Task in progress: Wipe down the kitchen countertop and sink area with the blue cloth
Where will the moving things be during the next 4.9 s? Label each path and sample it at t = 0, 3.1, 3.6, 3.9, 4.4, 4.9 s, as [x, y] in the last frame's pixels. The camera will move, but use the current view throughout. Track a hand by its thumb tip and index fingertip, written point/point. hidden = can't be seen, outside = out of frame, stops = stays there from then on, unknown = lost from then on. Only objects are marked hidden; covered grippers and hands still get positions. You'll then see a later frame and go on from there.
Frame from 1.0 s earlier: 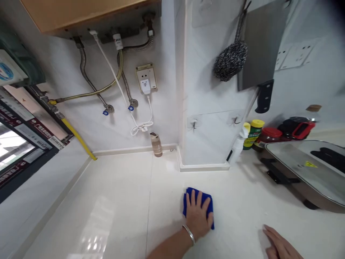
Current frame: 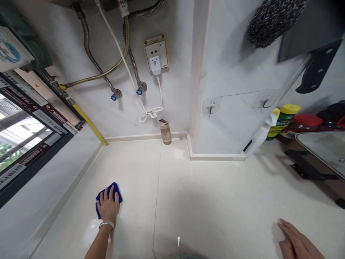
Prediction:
blue cloth: [109, 199] [178, 159] [187, 180] [205, 201] [165, 196] [152, 177]
left hand: [114, 193]/[111, 187] [185, 159]/[186, 152] [196, 184]/[199, 173] [215, 211]/[222, 198] [170, 201]/[177, 191] [160, 179]/[157, 169]

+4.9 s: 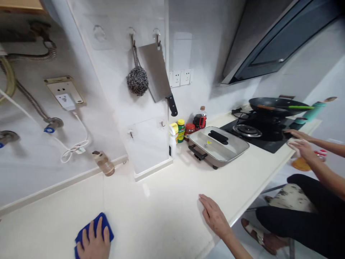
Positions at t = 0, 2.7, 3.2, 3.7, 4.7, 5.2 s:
blue cloth: [94, 235] hidden hidden [198, 183] [190, 172] [181, 153]
right hand: [206, 210]/[199, 200] [213, 206]/[205, 196] unknown

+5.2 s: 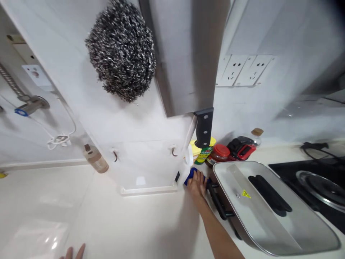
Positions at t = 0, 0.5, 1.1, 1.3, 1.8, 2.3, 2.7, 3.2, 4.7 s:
blue cloth: [193, 178] [193, 181] [194, 249] [196, 250] outside outside outside outside [186, 217]
right hand: [192, 179]/[195, 171] [191, 184]/[195, 175] outside/[187, 237] outside/[189, 240] outside outside outside outside [174, 218]/[182, 204]

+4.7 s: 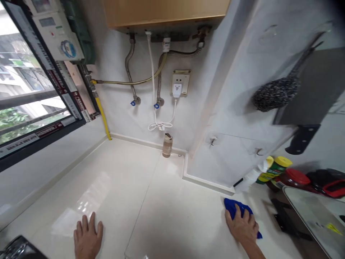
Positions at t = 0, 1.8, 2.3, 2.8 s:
blue cloth: [241, 216] [150, 161] [150, 152] [148, 166]
right hand: [228, 211]/[237, 205] [145, 166]/[147, 158] [146, 157]/[146, 151] [142, 174]/[143, 164]

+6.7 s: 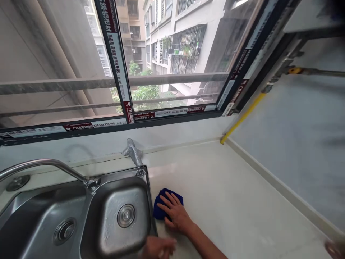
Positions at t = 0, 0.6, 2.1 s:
blue cloth: [168, 204] outside outside
right hand: [167, 220]/[157, 205] outside outside

